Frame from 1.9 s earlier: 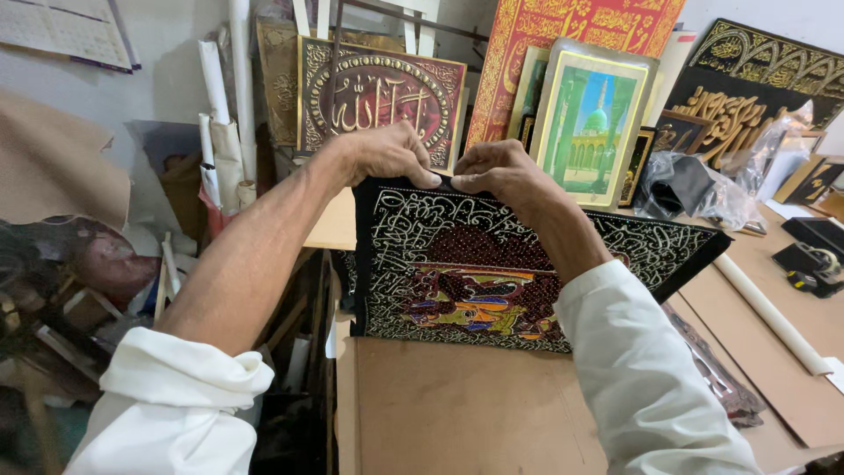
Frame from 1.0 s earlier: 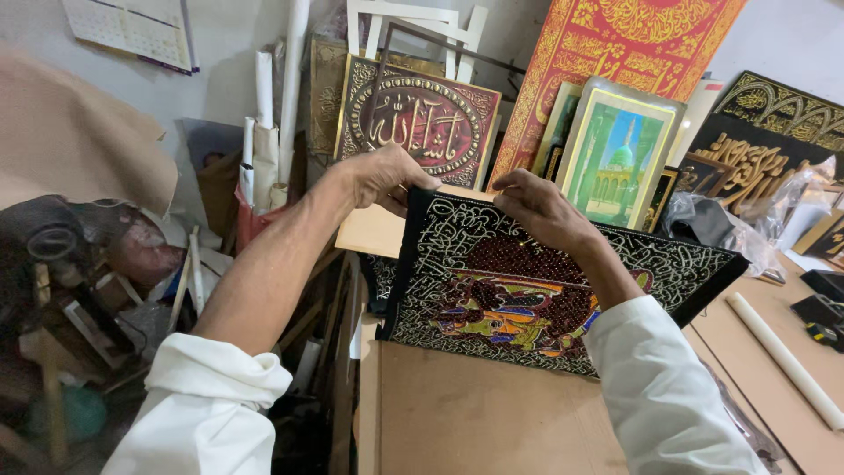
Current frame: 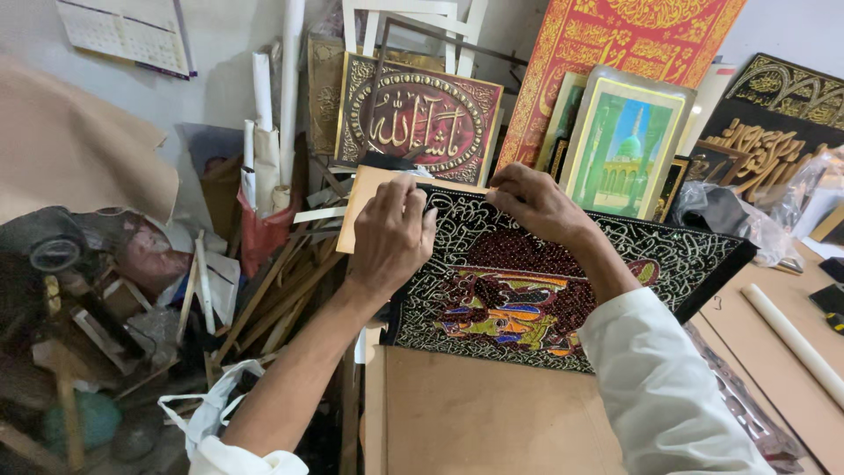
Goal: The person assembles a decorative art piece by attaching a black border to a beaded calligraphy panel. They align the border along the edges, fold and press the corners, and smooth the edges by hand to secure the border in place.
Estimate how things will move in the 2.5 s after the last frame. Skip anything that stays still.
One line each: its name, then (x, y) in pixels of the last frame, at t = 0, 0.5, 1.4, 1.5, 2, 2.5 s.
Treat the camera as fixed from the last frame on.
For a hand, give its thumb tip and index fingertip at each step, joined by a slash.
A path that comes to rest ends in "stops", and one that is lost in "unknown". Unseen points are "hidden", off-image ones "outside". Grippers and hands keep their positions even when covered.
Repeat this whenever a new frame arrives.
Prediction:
left hand: (428, 207)/(415, 205) (415, 206)/(409, 204) (402, 171)/(401, 180) (397, 162)/(399, 171) (440, 188)/(432, 193) (478, 200)/(461, 204)

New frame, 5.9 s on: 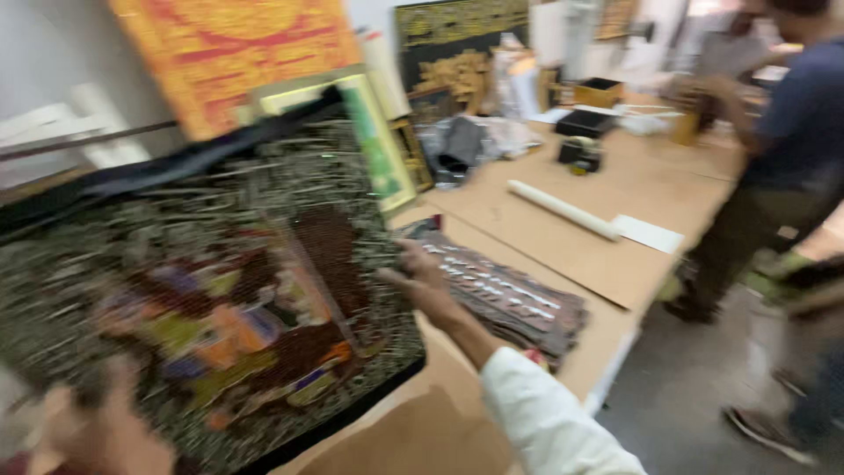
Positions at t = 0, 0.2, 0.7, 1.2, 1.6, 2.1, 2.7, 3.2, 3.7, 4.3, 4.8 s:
black beaded calligraphy panel: (218, 310) (280, 334) (255, 347) (249, 354) (244, 354) (253, 350) (253, 350) (253, 351) (253, 354) (244, 356) (228, 365)
left hand: (133, 347)/(86, 365) (157, 355)/(128, 377) (126, 379)/(104, 394) (210, 226)/(172, 196) (193, 209)/(176, 215) (198, 195)/(179, 214) (204, 205)/(182, 217) (201, 192)/(188, 172) (211, 212)/(205, 226) (150, 249)/(124, 232) (119, 233)/(105, 245)
right hand: (381, 275)/(389, 242) (397, 264)/(423, 227) (239, 230)/(196, 183) (225, 205)/(214, 197) (226, 204)/(213, 193) (230, 183)/(233, 181) (232, 185)/(207, 191) (229, 212)/(219, 211) (172, 163)/(160, 153) (158, 229)/(152, 222) (154, 222)/(148, 220)

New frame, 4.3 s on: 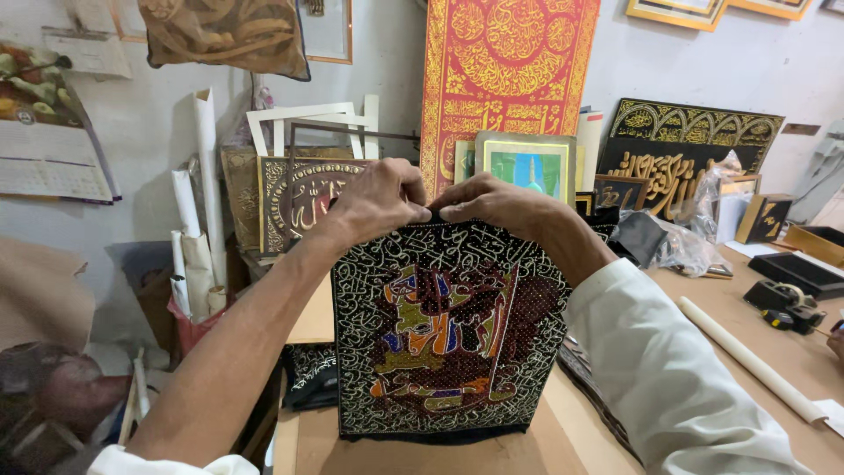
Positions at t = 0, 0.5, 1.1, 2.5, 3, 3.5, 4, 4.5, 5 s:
black beaded calligraphy panel: (448, 332) (446, 333) (447, 333) (441, 334) (446, 336) (456, 336) (441, 338) (434, 328) (428, 318)
left hand: (428, 228)/(416, 210) (432, 211)/(417, 215) (418, 209)/(404, 216) (388, 202)/(339, 221) (397, 213)/(392, 217) (416, 208)/(395, 221) (398, 181)/(402, 160) unknown
right hand: (445, 217)/(434, 211) (447, 212)/(442, 209) (435, 205)/(442, 205) (402, 208)/(396, 197) (411, 210)/(407, 194) (425, 203)/(430, 185) (412, 219)/(414, 209) unknown

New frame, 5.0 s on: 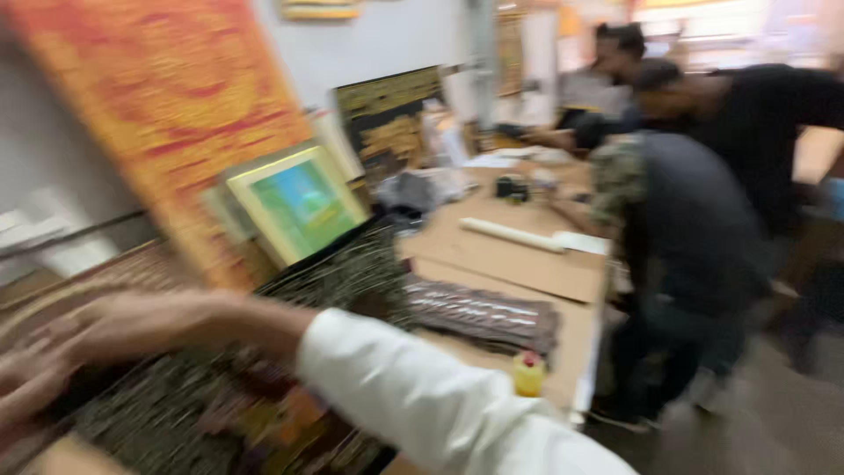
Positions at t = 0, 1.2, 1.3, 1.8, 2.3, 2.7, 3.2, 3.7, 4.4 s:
black beaded calligraphy panel: (244, 409) (272, 426) (275, 419) (286, 412) (280, 422) (272, 427) (276, 419) (306, 403) (287, 411)
left hand: (45, 366)/(64, 384) (33, 344)/(84, 358) (70, 341)/(95, 356) (45, 365)/(31, 379) (103, 385)/(85, 378) (81, 390)/(74, 389) (77, 382)/(67, 382) (95, 344)/(88, 369) (33, 368)/(13, 361)
right hand: (33, 411)/(17, 398) (107, 368)/(78, 313) (111, 364)/(81, 310) (95, 377)/(62, 319) (115, 380)/(94, 373) (113, 368)/(106, 363) (136, 342)/(142, 346) (124, 336)/(155, 338) (110, 360)/(116, 339)

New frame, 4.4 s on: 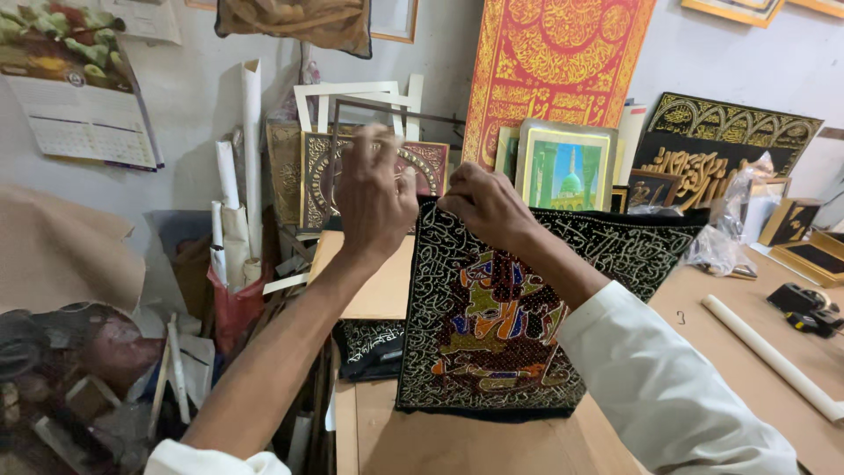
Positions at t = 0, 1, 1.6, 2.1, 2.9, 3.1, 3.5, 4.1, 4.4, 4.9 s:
black beaded calligraphy panel: (512, 322) (510, 315) (493, 320) (491, 319) (480, 320) (484, 322) (486, 321) (484, 319) (478, 318) (473, 322)
left hand: (417, 180)/(412, 169) (454, 204)/(449, 211) (544, 232)/(525, 207) (544, 208)/(522, 211) (536, 215)/(523, 216) (561, 193)/(547, 200) (561, 220)/(528, 230) (582, 202)/(566, 205) (579, 200)/(558, 206) (557, 200)/(551, 211)
right hand: (444, 204)/(452, 193) (474, 208)/(472, 189) (589, 217)/(577, 194) (565, 204)/(561, 191) (569, 211)/(555, 220) (569, 212)/(555, 225) (610, 206)/(599, 188) (600, 198)/(608, 178) (591, 200)/(599, 184) (597, 227)/(602, 208)

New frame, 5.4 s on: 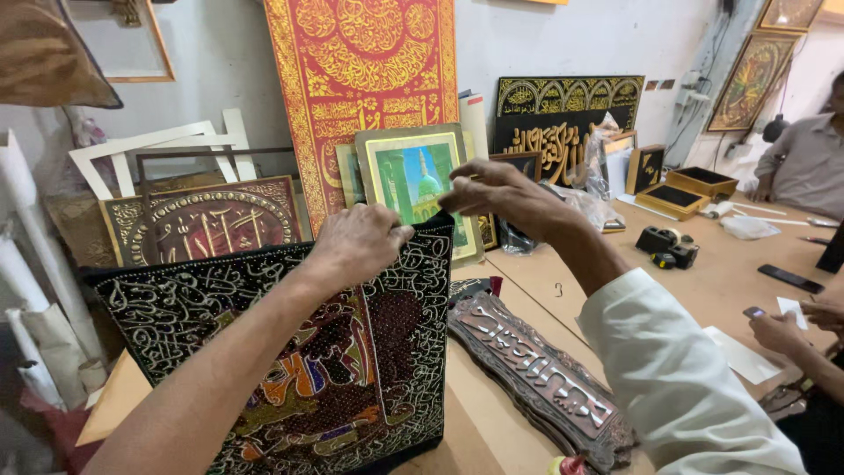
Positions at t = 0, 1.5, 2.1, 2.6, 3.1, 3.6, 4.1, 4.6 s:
left hand: (410, 233)/(390, 250) (433, 234)/(427, 227) (440, 219)/(426, 226) (439, 214)/(423, 224) (442, 218)/(429, 221) (424, 208)/(411, 220) (425, 221)/(419, 224) (409, 182)/(399, 194)
right hand: (459, 181)/(446, 179) (444, 240)/(428, 205) (450, 217)/(447, 211) (494, 208)/(485, 147) (452, 222)/(450, 200) (441, 205)/(449, 176) (444, 198)/(457, 163) (432, 222)/(436, 203)

